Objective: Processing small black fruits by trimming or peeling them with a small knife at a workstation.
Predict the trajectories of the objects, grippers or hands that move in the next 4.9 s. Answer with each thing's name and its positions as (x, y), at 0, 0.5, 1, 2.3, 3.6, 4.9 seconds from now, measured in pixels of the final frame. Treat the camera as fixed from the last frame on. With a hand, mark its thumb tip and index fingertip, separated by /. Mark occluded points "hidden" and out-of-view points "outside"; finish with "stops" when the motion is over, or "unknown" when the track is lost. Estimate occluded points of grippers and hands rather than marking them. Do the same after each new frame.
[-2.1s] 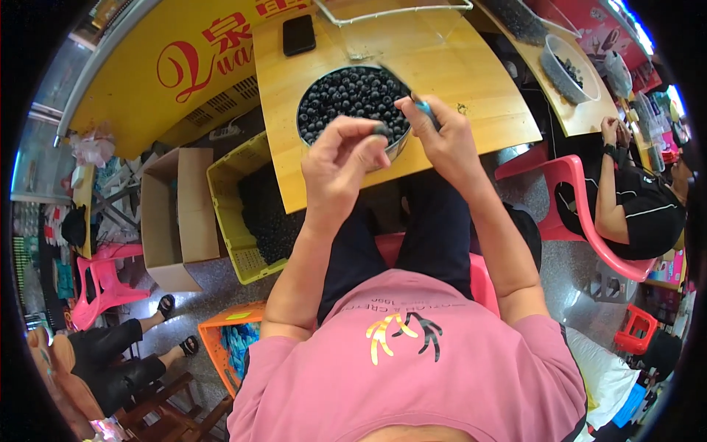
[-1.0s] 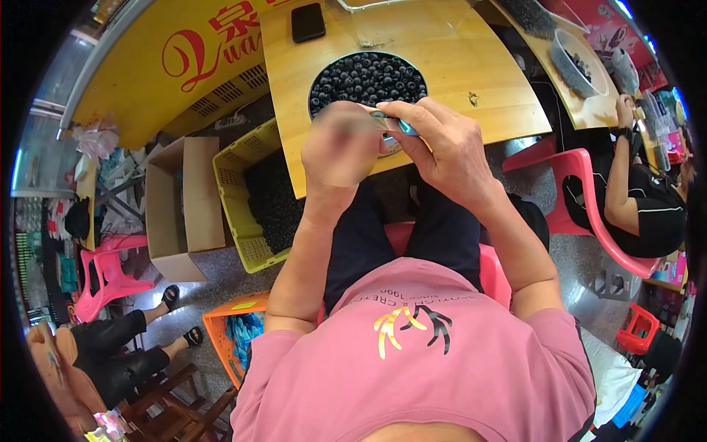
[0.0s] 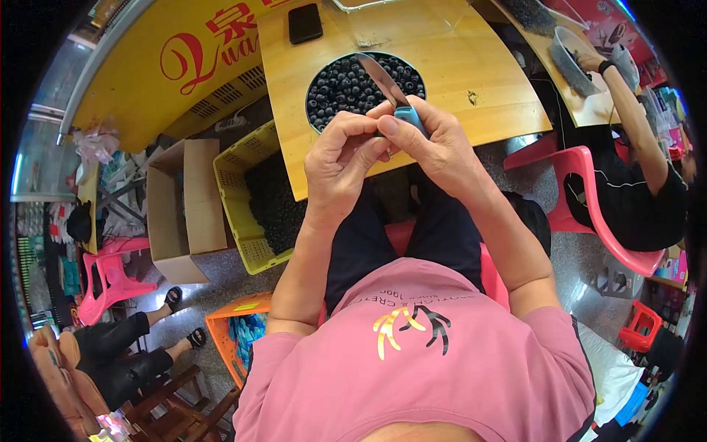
small knife with blue handle: (400, 103) (470, 88) (473, 111) (422, 92) (405, 118) (454, 86)
small black fruit: (310, 146) (264, 158) hidden hidden hidden hidden
left hand: (383, 143)/(383, 125) (269, 162)/(259, 151) (389, 114)/(392, 105) (390, 118)/(391, 104) (387, 119)/(387, 109) (273, 165)/(266, 157)
right hand: (386, 122)/(372, 120) (455, 90)/(441, 92) (461, 116)/(448, 115) (400, 107)/(397, 105) (409, 125)/(408, 111) (439, 93)/(426, 93)

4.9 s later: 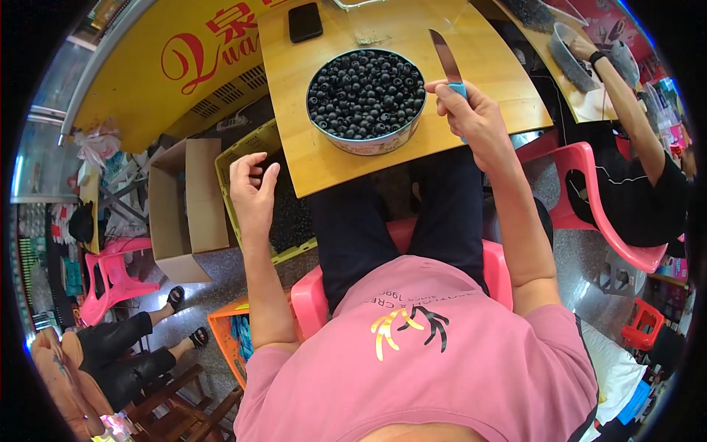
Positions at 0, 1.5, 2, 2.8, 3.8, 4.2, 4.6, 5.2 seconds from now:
small knife with blue handle: (455, 82) (421, 93) (424, 91) (401, 113) (408, 90) (443, 78) (446, 93) (428, 93)
small black fruit: hidden (390, 109) (393, 107) hidden (378, 113) (263, 154) hidden hidden
left hand: (275, 161)/(269, 153) (391, 120)/(387, 107) (390, 119)/(384, 106) (384, 116)/(380, 102) (378, 126)/(371, 109) (268, 161)/(258, 151) (363, 122)/(367, 111) (394, 115)/(394, 99)
right hand: (440, 88)/(428, 89) (400, 102)/(395, 107) (403, 100)/(396, 106) (406, 120)/(404, 103) (386, 102)/(383, 107) (423, 89)/(419, 95) (429, 103)/(424, 108) (411, 101)/(406, 102)

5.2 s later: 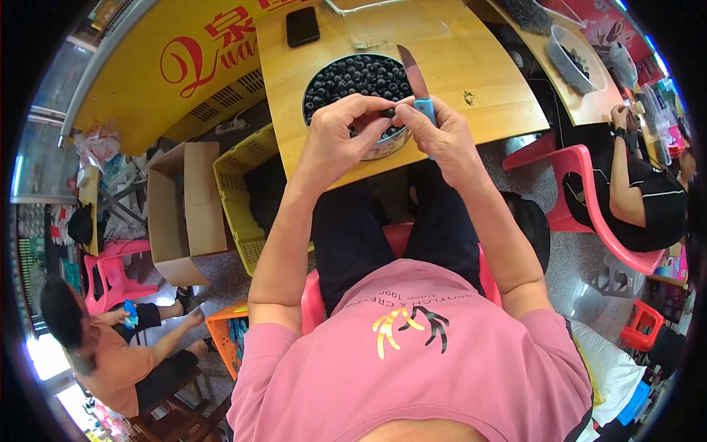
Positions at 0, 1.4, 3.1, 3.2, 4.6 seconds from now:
small knife with blue handle: (422, 98) (406, 101) (392, 118) (391, 118) (390, 109)
small black fruit: (390, 113) (374, 112) hidden hidden (363, 129)
left hand: (388, 121)/(388, 105) (375, 121)/(372, 110) (377, 123)/(375, 111) (376, 123)/(375, 112) (362, 139)/(359, 127)
right hand: (404, 106)/(401, 107) (398, 110)/(394, 100) (399, 122)/(393, 105) (399, 122)/(392, 105) (373, 123)/(372, 128)

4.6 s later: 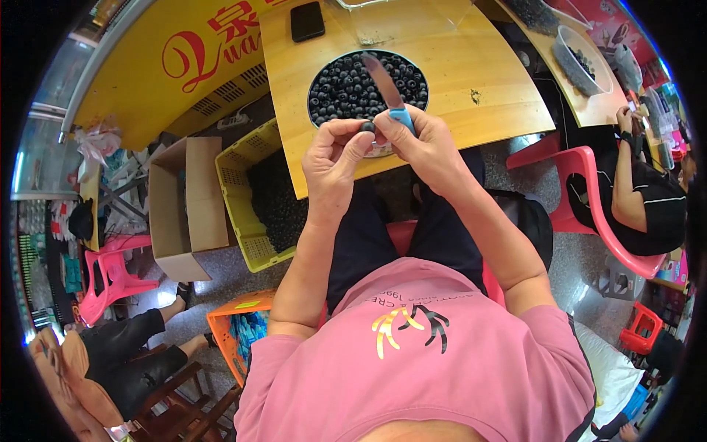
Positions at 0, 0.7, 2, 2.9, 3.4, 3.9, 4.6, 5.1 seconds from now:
small knife with blue handle: (395, 107) (386, 126) (452, 106) (425, 98) (421, 99) (399, 121) (430, 94) (406, 112)
small black fruit: hidden hidden (376, 109) (389, 115) (389, 116) (385, 119) (380, 123) (383, 135)
left hand: (367, 138)/(364, 125) (370, 134)/(368, 123) (379, 120)/(371, 112) (386, 127)/(382, 110) (385, 128)/(386, 111) (385, 128)/(384, 115) (382, 135)/(380, 124) (379, 146)/(376, 133)
right hand: (378, 121)/(377, 126) (392, 131)/(390, 118) (441, 111)/(436, 111) (403, 113)/(397, 111) (404, 114)/(399, 113) (406, 127)/(403, 113) (420, 104)/(414, 103) (389, 118)/(385, 131)

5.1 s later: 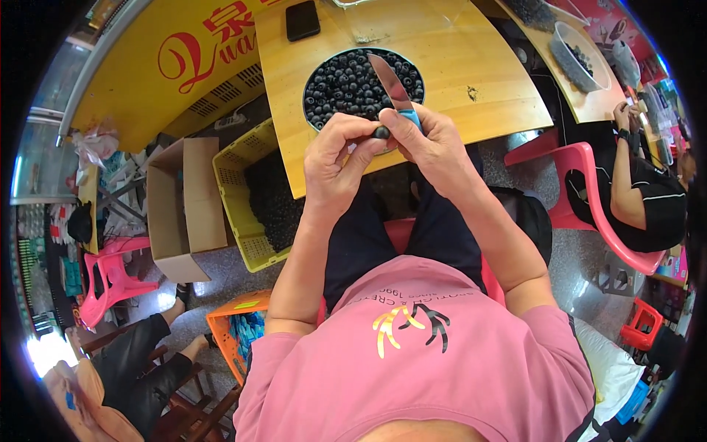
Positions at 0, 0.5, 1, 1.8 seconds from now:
small knife with blue handle: (404, 108) (468, 93) (464, 110) (417, 94)
left hand: (378, 143)/(374, 130) (273, 160)/(263, 148) (373, 112)/(371, 103) (384, 122)/(381, 106)
right hand: (387, 115)/(383, 128) (450, 98)/(443, 108) (447, 114)/(441, 123) (394, 107)/(391, 111)

